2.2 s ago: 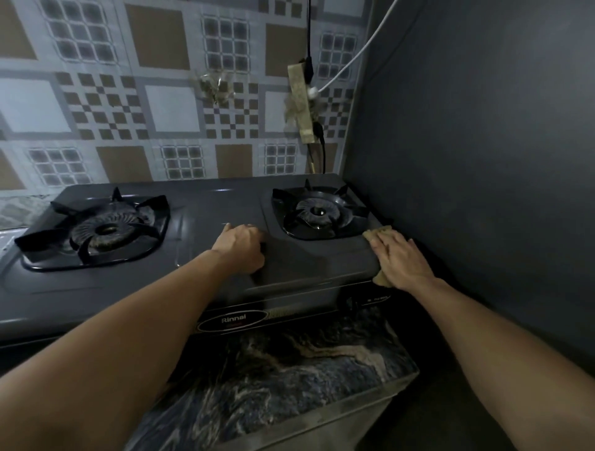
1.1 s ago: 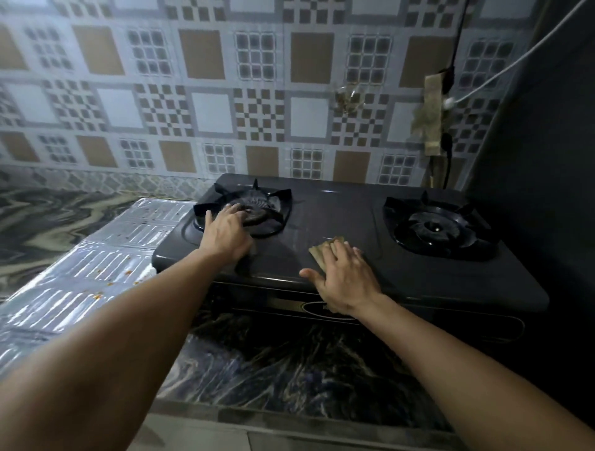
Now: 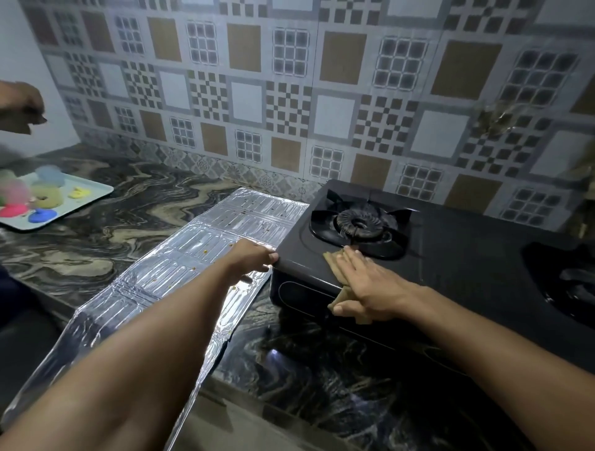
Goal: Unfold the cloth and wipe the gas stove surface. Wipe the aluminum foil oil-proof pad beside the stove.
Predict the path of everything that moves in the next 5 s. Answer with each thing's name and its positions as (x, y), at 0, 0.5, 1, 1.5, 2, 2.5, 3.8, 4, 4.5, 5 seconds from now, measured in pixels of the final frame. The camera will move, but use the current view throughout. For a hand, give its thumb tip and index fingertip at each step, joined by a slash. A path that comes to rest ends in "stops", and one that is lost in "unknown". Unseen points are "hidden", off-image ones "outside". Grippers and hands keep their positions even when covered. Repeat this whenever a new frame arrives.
brown cleaning cloth: (338, 273) (280, 247) (279, 261) (423, 307) outside outside (440, 377) (390, 366) (285, 377) (235, 350)
left hand: (277, 256)/(277, 257) (254, 249)/(262, 260) (259, 237)/(267, 247) (362, 278)/(362, 259) (476, 337)/(474, 299) (516, 349)/(501, 324) (404, 363)/(415, 373) (371, 322)/(380, 333) (287, 326)/(274, 336) (184, 280)/(169, 292)
right hand: (332, 307)/(336, 248) (265, 270)/(274, 229) (296, 299)/(279, 280) (424, 357)/(415, 307) outside outside (477, 389)/(458, 366) (411, 361)/(413, 353) (292, 364)/(294, 365) (314, 343)/(303, 342)

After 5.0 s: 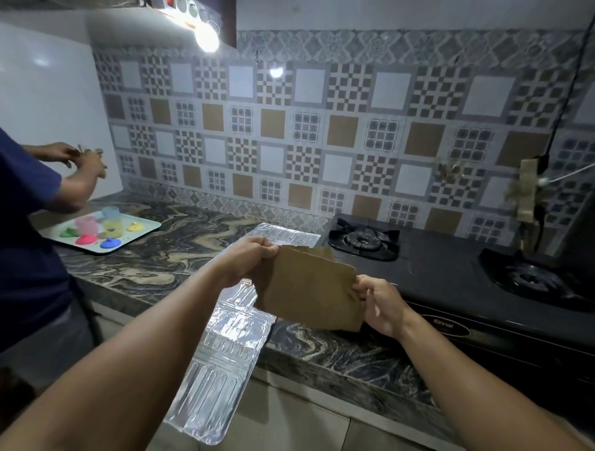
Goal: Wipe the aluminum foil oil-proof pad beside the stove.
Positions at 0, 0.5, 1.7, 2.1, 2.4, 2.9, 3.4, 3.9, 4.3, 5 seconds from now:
brown cleaning cloth: (308, 288) (299, 288) (260, 330) (283, 302) (280, 270) (286, 231) (283, 239) (256, 278) (251, 292) (256, 298)
left hand: (278, 251)/(274, 254) (261, 243)/(259, 252) (253, 273)/(244, 278) (224, 306)/(216, 314) (225, 298)/(216, 303) (243, 277)/(223, 267) (240, 272)/(225, 265) (205, 296)/(202, 293) (207, 318)/(199, 305) (214, 311)/(202, 296)
right hand: (350, 284)/(344, 283) (324, 274)/(327, 270) (268, 306)/(251, 316) (291, 281)/(284, 288) (285, 251)/(282, 259) (285, 217)/(286, 221) (277, 230)/(278, 230) (264, 274)/(257, 278) (254, 296)/(247, 296) (246, 307)/(244, 292)

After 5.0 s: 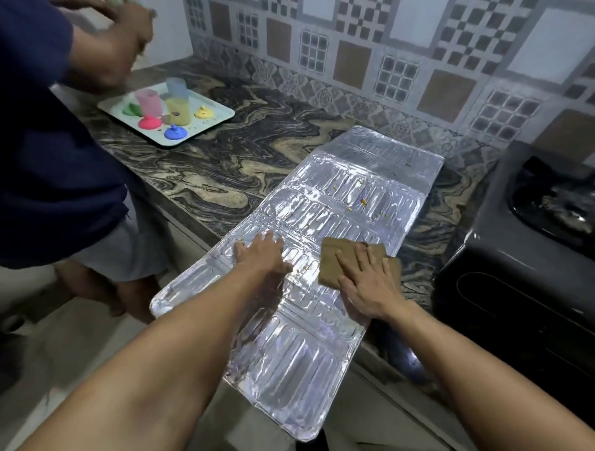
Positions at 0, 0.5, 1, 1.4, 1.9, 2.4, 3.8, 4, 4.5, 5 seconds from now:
brown cleaning cloth: (355, 264) (346, 278) (338, 283) (333, 298) (346, 291) (351, 280) (281, 286) (284, 257) (285, 255) (266, 282)
aluminum foil oil-proof pad: (311, 237) (318, 236) (315, 241) (314, 234) (313, 230) (325, 231) (325, 227) (324, 225) (323, 230) (320, 230)
left hand: (295, 267)/(280, 238) (291, 272)/(278, 256) (293, 269)/(277, 242) (289, 264)/(274, 229) (289, 258)/(280, 235) (240, 267)/(184, 252) (207, 341)/(204, 333) (207, 342)/(203, 336) (185, 320)/(213, 314) (176, 303)/(218, 284)
right hand: (340, 275)/(339, 248) (337, 293)/(332, 264) (337, 297)/(326, 270) (348, 318)/(317, 298) (331, 320)/(323, 281) (339, 291)/(342, 254) (272, 294)/(261, 265) (280, 253)/(286, 230) (271, 263)/(288, 230) (262, 295)/(240, 273)

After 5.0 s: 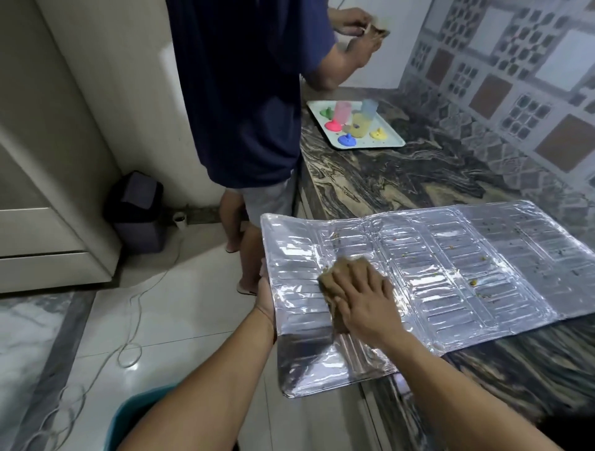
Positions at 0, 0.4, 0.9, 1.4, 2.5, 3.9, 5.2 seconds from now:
brown cleaning cloth: (348, 286) (369, 268) (360, 247) (327, 230) (292, 241) (350, 327) (443, 314)
aluminum foil oil-proof pad: (426, 281) (424, 279) (419, 275) (413, 274) (416, 270) (432, 274) (430, 281)
left hand: (277, 254)/(311, 262) (282, 262)/(296, 269) (278, 262)/(294, 269) (278, 267)/(284, 267) (263, 238)/(298, 254) (281, 269)/(295, 274) (373, 308)/(375, 262)
right hand: (338, 294)/(332, 266) (366, 269)/(376, 255) (357, 256)/(362, 239) (323, 240)/(321, 228) (298, 240)/(292, 232) (368, 356)/(353, 350) (420, 323)/(438, 298)

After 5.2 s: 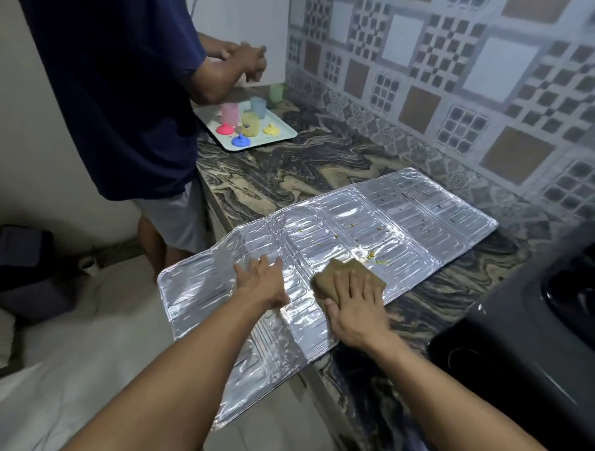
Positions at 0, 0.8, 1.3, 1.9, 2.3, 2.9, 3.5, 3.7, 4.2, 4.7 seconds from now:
brown cleaning cloth: (346, 282) (355, 288) (355, 286) (384, 262) (356, 259) (348, 240) (367, 250) (328, 248) (316, 220) (324, 237)
left hand: (286, 297)/(280, 253) (297, 314)/(284, 256) (295, 313)/(281, 254) (306, 287)/(277, 233) (306, 286)/(276, 231) (306, 285)/(277, 232) (301, 294)/(276, 236) (301, 294)/(266, 235) stops
right hand: (328, 296)/(341, 268) (332, 315)/(358, 274) (334, 312)/(360, 267) (358, 255)/(394, 248) (329, 254)/(361, 243) (335, 242)/(343, 229) (346, 247)/(360, 240) (314, 260)/(316, 239) (329, 219)/(327, 208) (336, 228)/(334, 231)

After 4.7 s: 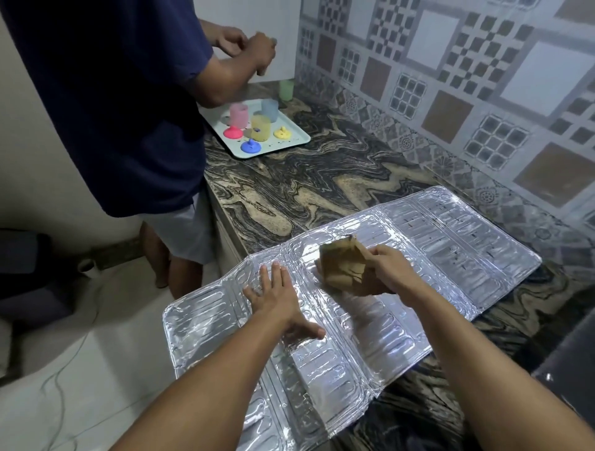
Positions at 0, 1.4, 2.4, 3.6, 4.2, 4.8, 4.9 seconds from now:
brown cleaning cloth: (350, 266) (341, 247) (393, 292) (402, 305) (390, 277) (430, 266) (430, 267)
aluminum foil oil-proof pad: (353, 293) (359, 293) (348, 291) (307, 305) (310, 298) stops
left hand: (325, 334)/(281, 264) (324, 333)/(281, 264) (323, 338)/(282, 266) (351, 328)/(328, 260) (354, 315)/(334, 247) (349, 312)/(330, 244) (369, 294)/(332, 237)
right hand: (363, 257)/(360, 260) (318, 249)/(313, 228) (380, 287)/(387, 263) (386, 289)/(410, 276) (372, 266)/(386, 245) (422, 254)/(445, 249) (419, 254)/(443, 249)

